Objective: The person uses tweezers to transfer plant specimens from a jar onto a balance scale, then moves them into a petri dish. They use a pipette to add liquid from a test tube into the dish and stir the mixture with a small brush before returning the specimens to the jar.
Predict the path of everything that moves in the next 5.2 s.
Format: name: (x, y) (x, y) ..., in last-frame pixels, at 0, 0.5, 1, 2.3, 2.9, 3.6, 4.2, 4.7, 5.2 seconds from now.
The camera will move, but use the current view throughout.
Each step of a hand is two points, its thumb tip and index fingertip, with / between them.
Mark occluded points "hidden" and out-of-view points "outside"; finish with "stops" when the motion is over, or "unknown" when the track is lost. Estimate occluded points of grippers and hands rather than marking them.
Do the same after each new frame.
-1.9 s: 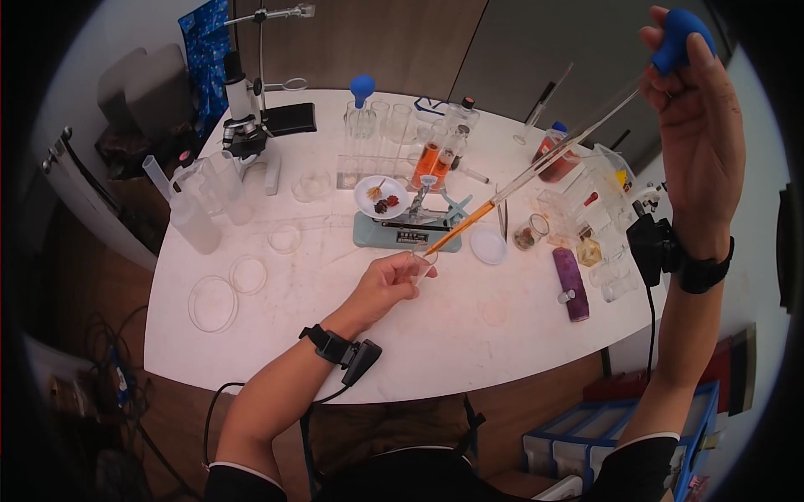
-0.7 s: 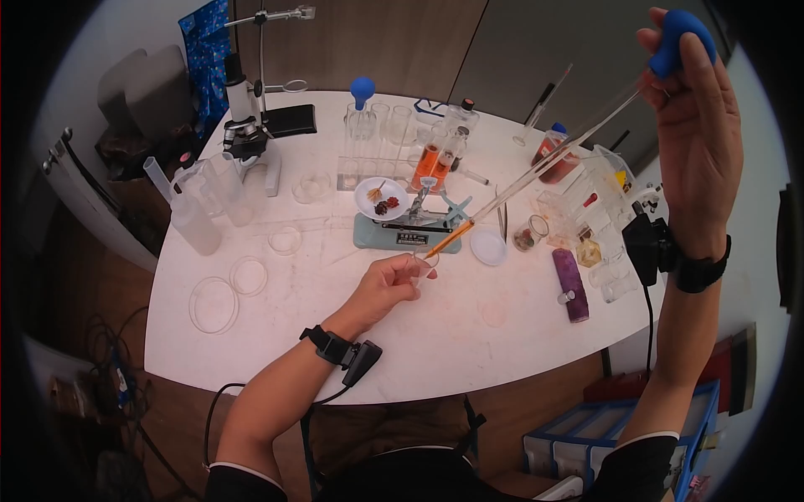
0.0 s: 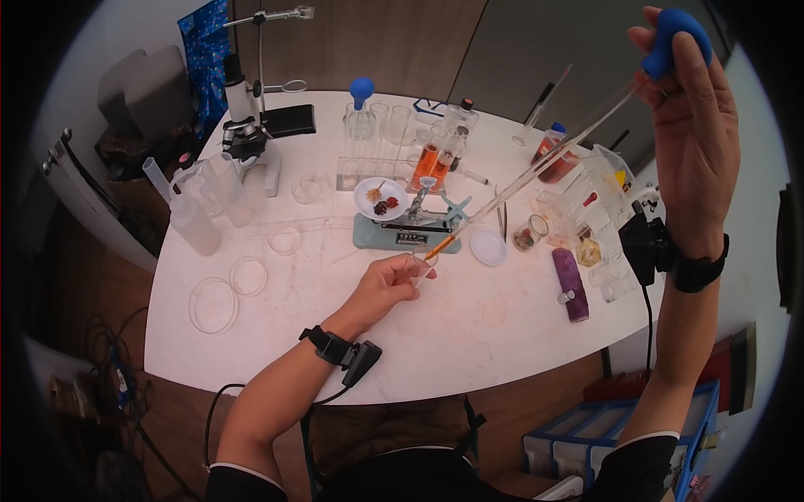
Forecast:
long glass pipette with blue bulb: (555, 153) (557, 155) (554, 152) (555, 164) (554, 165) (550, 166) (542, 164) (535, 159) (536, 158)
right hand: (692, 50)/(659, 22) (697, 48)/(657, 24) (695, 63)/(656, 24) (695, 80)/(655, 40) (697, 81)/(654, 42) (690, 78)/(652, 43) (670, 70)/(634, 35) (661, 60)/(622, 26) (666, 53)/(625, 22)

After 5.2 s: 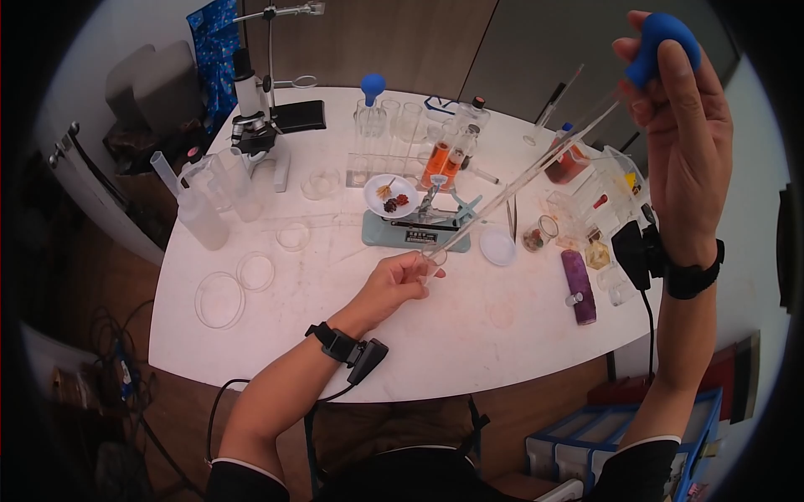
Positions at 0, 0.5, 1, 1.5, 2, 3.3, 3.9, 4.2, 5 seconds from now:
long glass pipette with blue bulb: (550, 158) (557, 156) (566, 149) (557, 148) (560, 150) (578, 162) (582, 162) (584, 162) (583, 170)
right hand: (681, 56)/(641, 23) (685, 55)/(650, 26) (704, 61)/(671, 29) (704, 57)/(671, 15) (702, 58)/(672, 14) (729, 86)/(688, 40) (732, 94)/(695, 52) (734, 97)/(697, 56) (729, 107)/(694, 66)

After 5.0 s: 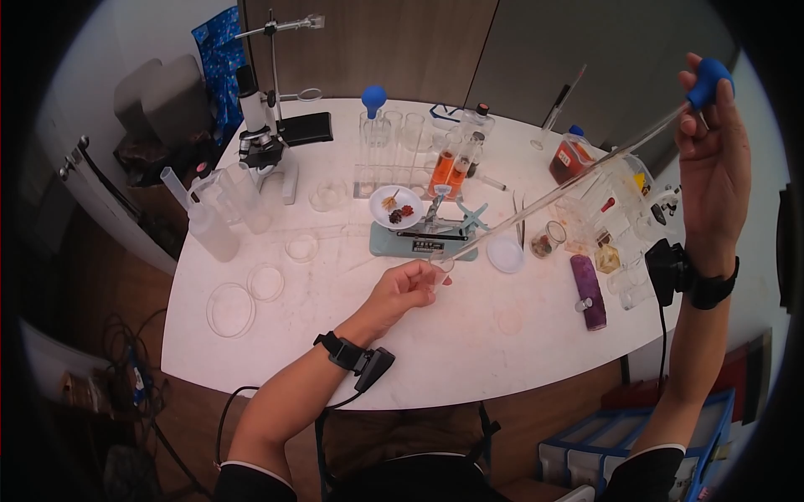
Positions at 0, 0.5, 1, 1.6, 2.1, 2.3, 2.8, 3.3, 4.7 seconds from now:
long glass pipette with blue bulb: (582, 176) (579, 172) (584, 169) (612, 168) (614, 176) (610, 175) (606, 187) (607, 169) (607, 190)
right hand: (729, 100)/(691, 59) (726, 95)/(687, 56) (734, 96)/(693, 52) (756, 131)/(739, 87) (755, 140)/(738, 102) (756, 141)/(733, 101) (743, 146)/(722, 112) (748, 131)/(726, 98) (736, 151)/(717, 121)

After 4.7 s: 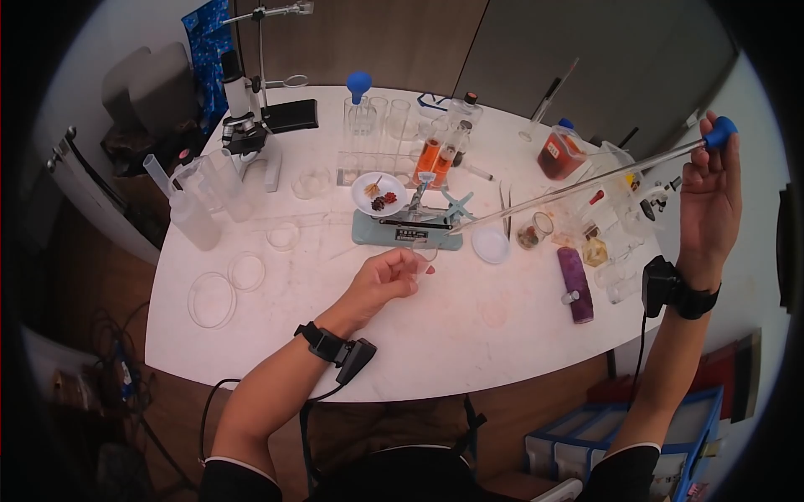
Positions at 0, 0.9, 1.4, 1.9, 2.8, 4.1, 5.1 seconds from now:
long glass pipette with blue bulb: (597, 181) (578, 178) (572, 174) (565, 169) (558, 168) (524, 162) (465, 180)
right hand: (732, 147)/(713, 116) (726, 125)/(696, 88) (724, 115)/(694, 76) (721, 104)/(687, 67) (714, 95)/(677, 60) (651, 56)/(610, 37) (522, 106)/(509, 86)

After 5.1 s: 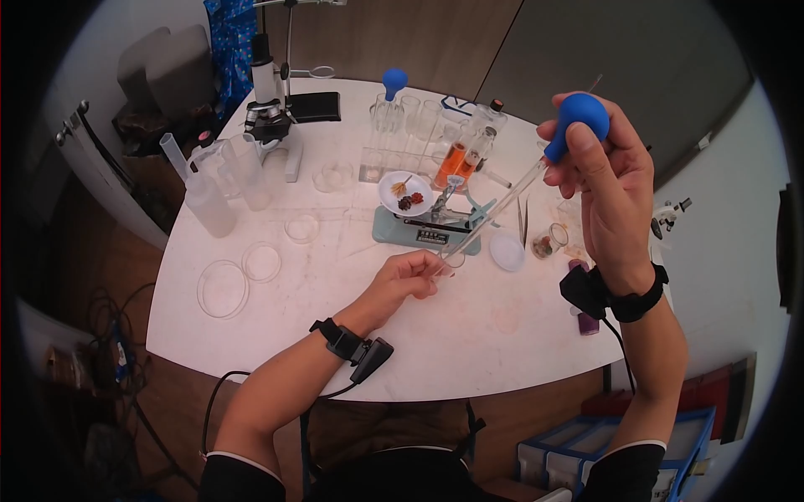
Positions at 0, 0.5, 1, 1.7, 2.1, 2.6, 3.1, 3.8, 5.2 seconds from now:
long glass pipette with blue bulb: (515, 191) (518, 197) (521, 200) (543, 195) (554, 192) (566, 190) (560, 193) (561, 195) (541, 200)
right hand: (578, 127)/(561, 105) (574, 136)/(565, 115) (577, 138)/(569, 117) (617, 128)/(600, 110) (653, 115)/(626, 95) (674, 114)/(647, 88) (660, 115)/(647, 107) (656, 118)/(650, 110) (600, 139)/(603, 121)

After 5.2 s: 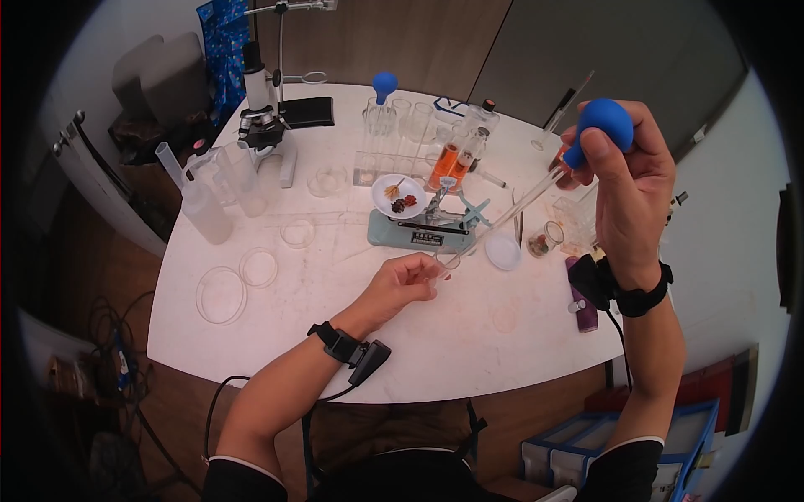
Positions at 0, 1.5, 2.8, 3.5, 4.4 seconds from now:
long glass pipette with blue bulb: (529, 198) (571, 183) (527, 203) (518, 205) (520, 203)
right hand: (587, 135)/(590, 117) (669, 111)/(658, 96) (591, 154)/(583, 125) (574, 159)/(569, 131) (566, 155)/(574, 138)

